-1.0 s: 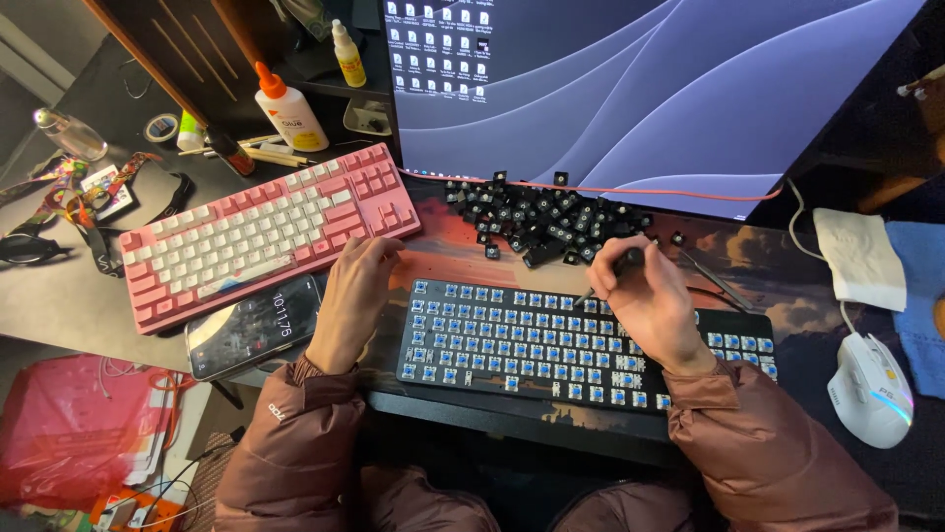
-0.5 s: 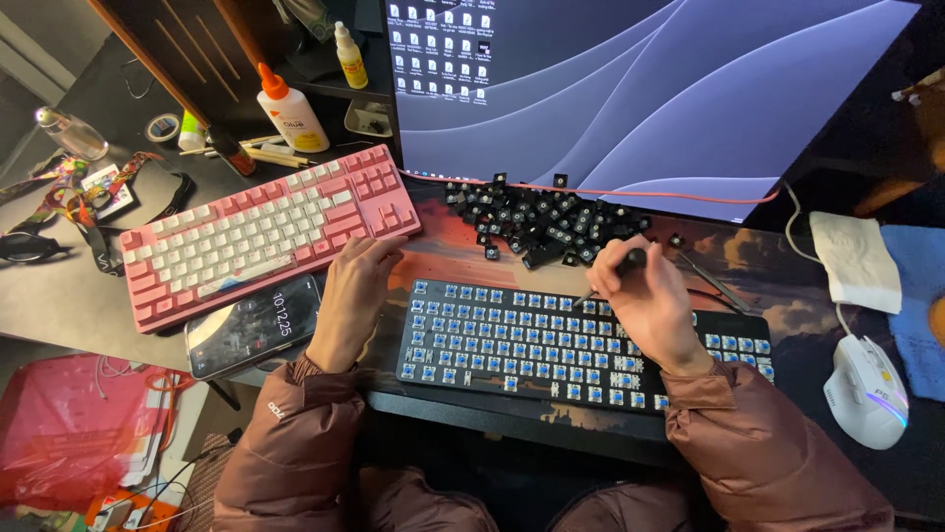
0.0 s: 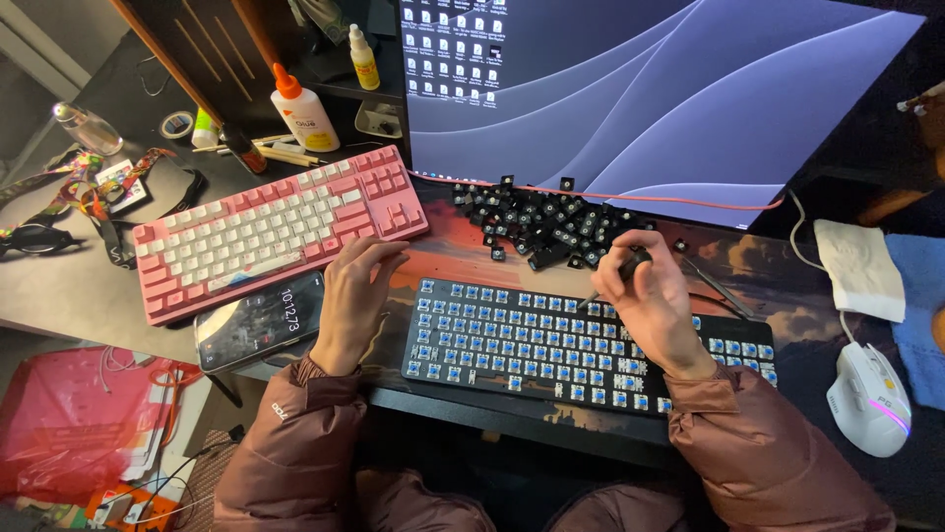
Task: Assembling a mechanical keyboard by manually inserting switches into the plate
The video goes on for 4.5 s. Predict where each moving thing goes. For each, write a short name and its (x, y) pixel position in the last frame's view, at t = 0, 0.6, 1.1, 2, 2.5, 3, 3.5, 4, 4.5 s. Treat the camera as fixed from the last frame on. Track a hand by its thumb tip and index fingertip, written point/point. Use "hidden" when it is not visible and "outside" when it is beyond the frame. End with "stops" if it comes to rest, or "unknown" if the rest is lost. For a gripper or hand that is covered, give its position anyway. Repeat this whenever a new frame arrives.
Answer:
black-handled screwdriver: (620, 275) (608, 285) (614, 281) (617, 275) (618, 276) (616, 280) (613, 278) (629, 302) (579, 416)
left hand: (405, 255)/(408, 246) (374, 262)/(384, 252) (413, 304)/(414, 299) (511, 383)/(497, 377) (505, 379)/(497, 385) (504, 377)/(497, 385) (510, 405)/(509, 385) (495, 417)/(507, 389) (507, 416)/(499, 398)
right hand: (645, 263)/(620, 246) (631, 272)/(597, 270) (638, 276)/(610, 260) (643, 268)/(606, 270) (648, 264)/(609, 267) (649, 271)/(610, 276) (637, 273)/(605, 269) (659, 297)/(628, 281) (594, 422)/(582, 404)

